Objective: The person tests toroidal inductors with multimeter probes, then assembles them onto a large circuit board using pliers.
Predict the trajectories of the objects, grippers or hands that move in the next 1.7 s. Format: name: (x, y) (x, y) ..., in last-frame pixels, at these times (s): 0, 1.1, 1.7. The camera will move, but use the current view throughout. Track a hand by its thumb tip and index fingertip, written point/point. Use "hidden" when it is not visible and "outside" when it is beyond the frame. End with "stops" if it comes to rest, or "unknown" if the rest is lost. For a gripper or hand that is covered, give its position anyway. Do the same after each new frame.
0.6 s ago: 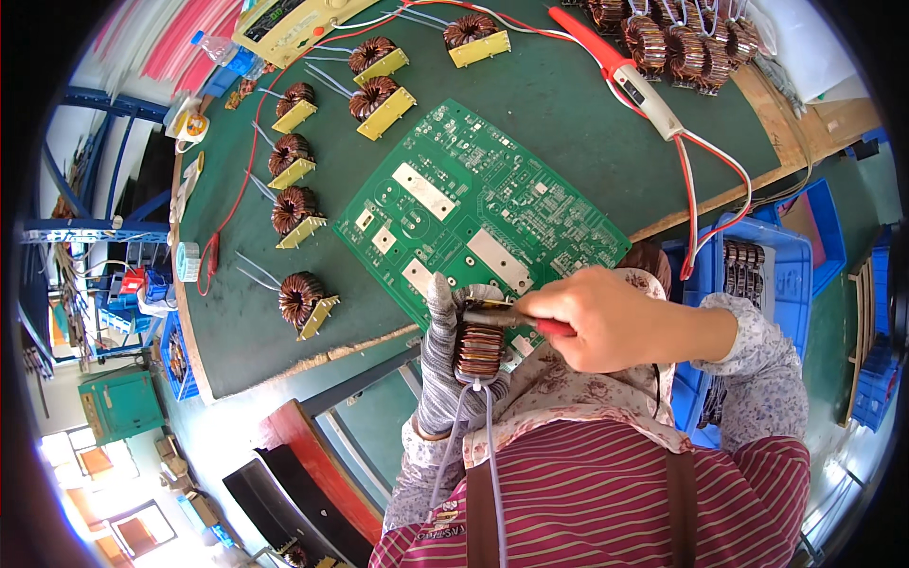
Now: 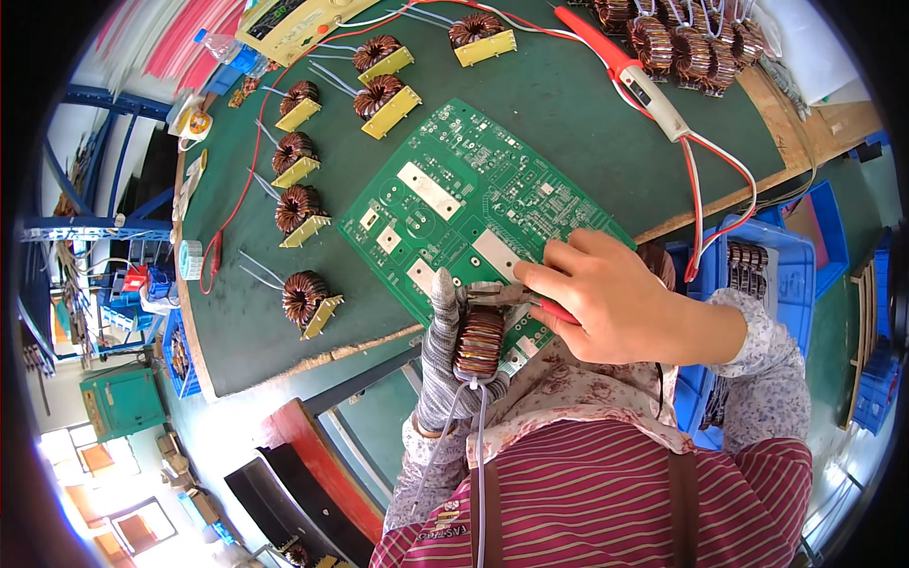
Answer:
copper toroidal inductor with yellow base: (480, 342) (474, 341) (480, 395)
red-handled pliers: (528, 298) (536, 263) (546, 326)
left hand: (427, 276)/(495, 286) (457, 322)/(457, 254) (485, 325)/(517, 299)
right hand: (547, 313)/(526, 276) (553, 278)/(549, 262) (558, 329)/(521, 309)

